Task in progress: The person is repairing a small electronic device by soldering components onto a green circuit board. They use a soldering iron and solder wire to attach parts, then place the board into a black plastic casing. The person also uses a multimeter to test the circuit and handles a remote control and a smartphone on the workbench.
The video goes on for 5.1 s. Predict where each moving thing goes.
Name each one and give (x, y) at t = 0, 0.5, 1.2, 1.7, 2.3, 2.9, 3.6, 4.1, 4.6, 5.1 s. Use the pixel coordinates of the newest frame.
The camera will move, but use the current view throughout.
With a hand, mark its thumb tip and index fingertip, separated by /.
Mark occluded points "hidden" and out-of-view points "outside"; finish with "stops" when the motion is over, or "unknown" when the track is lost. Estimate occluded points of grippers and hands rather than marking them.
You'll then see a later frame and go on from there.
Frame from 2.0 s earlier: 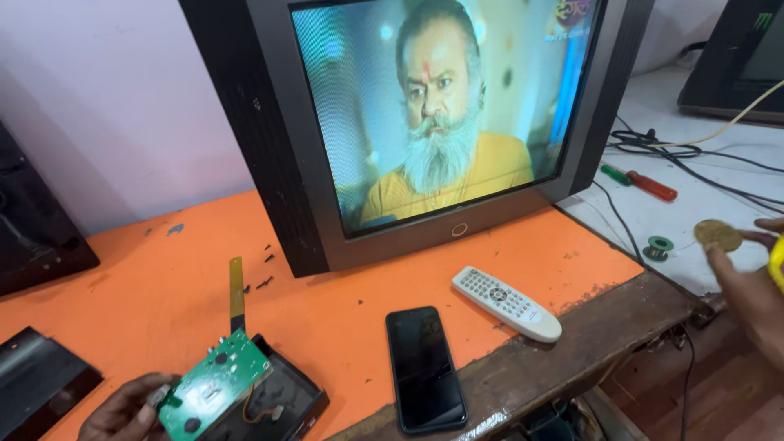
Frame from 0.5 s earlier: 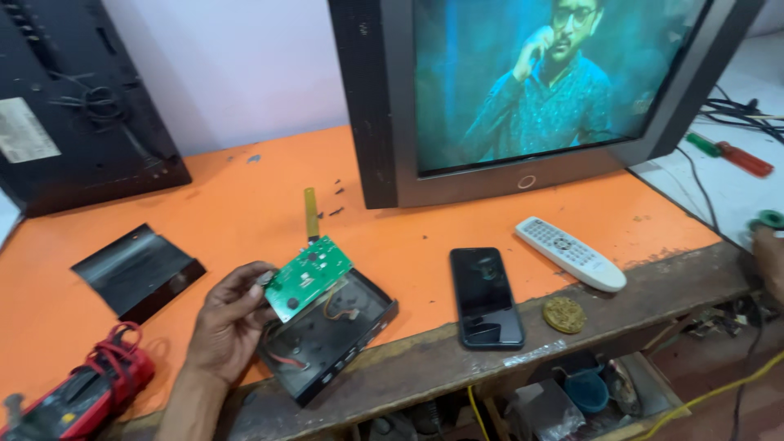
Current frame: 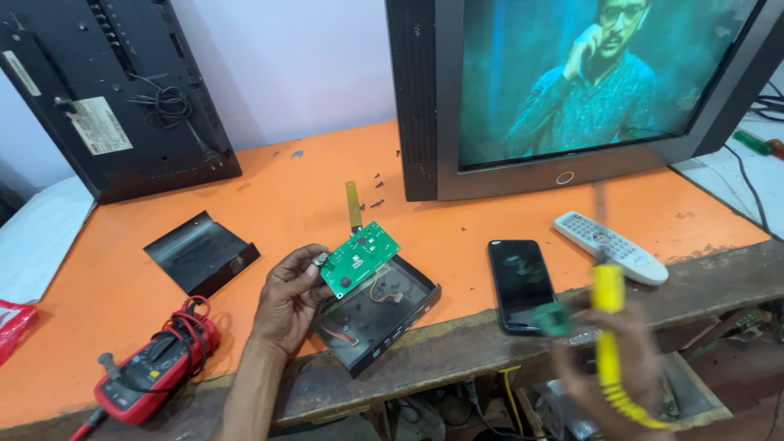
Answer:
yellow soldering iron: (608, 300) (529, 300) (723, 351) (721, 351) (638, 399) (634, 394) (631, 390) (638, 397) (635, 392) (633, 388)
green solder wire spool: (552, 321) (460, 320) stops
right hand: (559, 337)/(586, 312) (498, 337)/(516, 302) (721, 341)/(713, 331) (730, 346)/(715, 333) (655, 395)/(633, 375) (642, 385)/(626, 369) (644, 385)/(625, 365) (655, 392)/(635, 375) stops

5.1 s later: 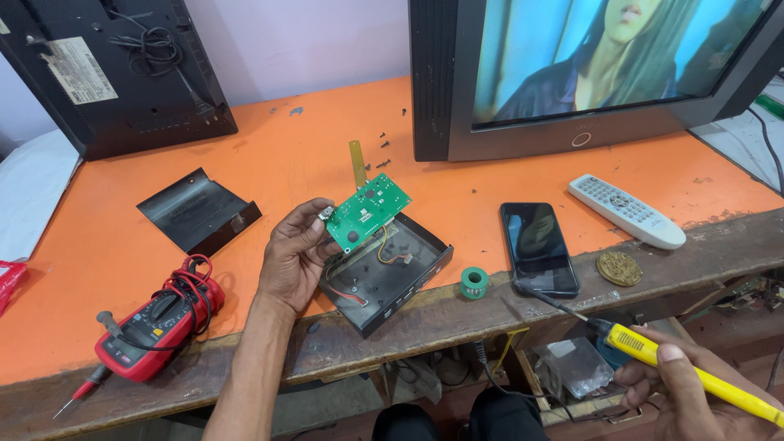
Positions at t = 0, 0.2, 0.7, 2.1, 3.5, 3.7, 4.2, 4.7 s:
yellow soldering iron: (648, 350) (646, 351) (667, 354) (453, 280) (433, 266) stops
right hand: (673, 348)/(647, 335) (666, 347)/(645, 335) (702, 350)/(655, 357) (450, 285)/(437, 258) (419, 270)/(411, 244) (419, 270)/(410, 243) (419, 269)/(411, 242) (425, 266)/(417, 241)

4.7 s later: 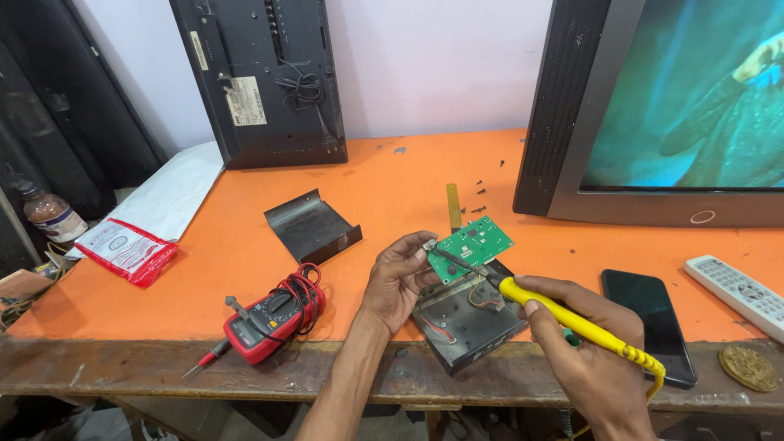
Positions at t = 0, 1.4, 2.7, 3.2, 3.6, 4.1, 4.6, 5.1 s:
yellow soldering iron: (544, 307) outside outside (706, 428) (584, 330) (560, 302) stops
right hand: (531, 308)/(525, 283) outside outside (747, 440)/(721, 411) (592, 332)/(580, 310) (558, 301)/(547, 282) (551, 296)/(542, 278) (552, 296)/(544, 277)

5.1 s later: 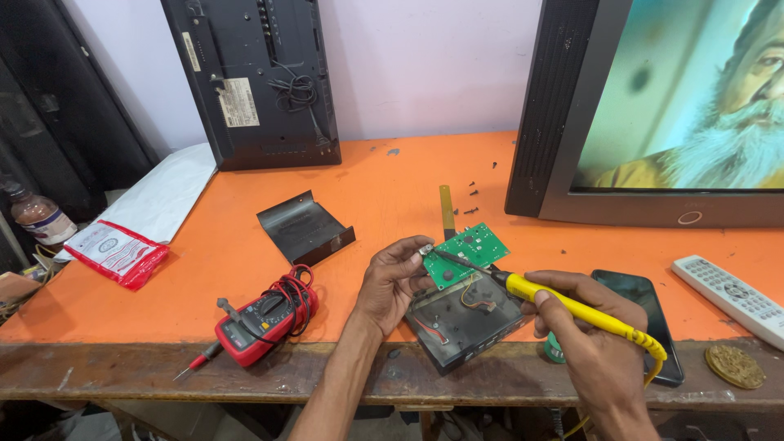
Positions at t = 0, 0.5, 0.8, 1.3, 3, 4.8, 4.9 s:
green circuit board: (464, 255) (465, 255) (465, 255) (465, 255) (362, 262) (478, 260) (478, 262)
yellow soldering iron: (546, 300) (547, 300) (548, 299) (549, 300) outside hidden hidden
left hand: (418, 255)/(430, 244) (418, 255)/(431, 243) (418, 255)/(430, 243) (419, 254)/(430, 244) (316, 265)/(328, 251) (436, 266)/(444, 252) (440, 270)/(448, 256)
right hand: (542, 296)/(534, 277) (543, 297)/(536, 277) (543, 296)/(535, 276) (546, 296)/(536, 276) outside unknown

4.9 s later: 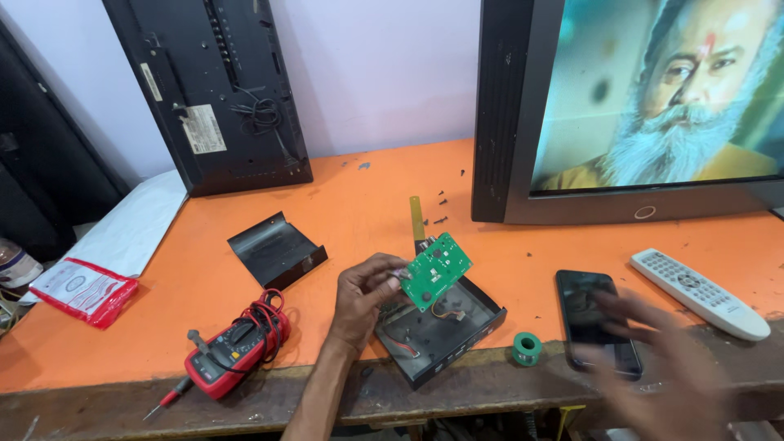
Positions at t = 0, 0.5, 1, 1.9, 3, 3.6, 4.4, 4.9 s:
green circuit board: (435, 271) (443, 273) (453, 281) (496, 271) (472, 289) stops
left hand: (399, 281)/(405, 267) (418, 299)/(430, 280) (422, 305)/(411, 244) (443, 319)/(452, 313) (446, 280)/(449, 272) stops
right hand: (573, 364)/(623, 293) (432, 314)/(469, 241) (441, 312)/(480, 230) (481, 309)/(522, 226) (462, 328)/(485, 242) stops

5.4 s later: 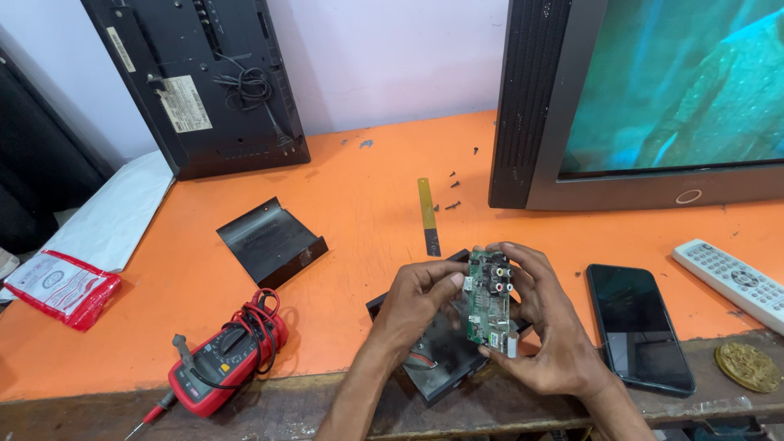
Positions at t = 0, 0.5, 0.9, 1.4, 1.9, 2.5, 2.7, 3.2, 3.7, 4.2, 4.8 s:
left hand: (461, 277)/(476, 273) (462, 277)/(474, 276) (462, 277)/(471, 270) (425, 368)/(429, 348) (455, 323)/(452, 318) stops

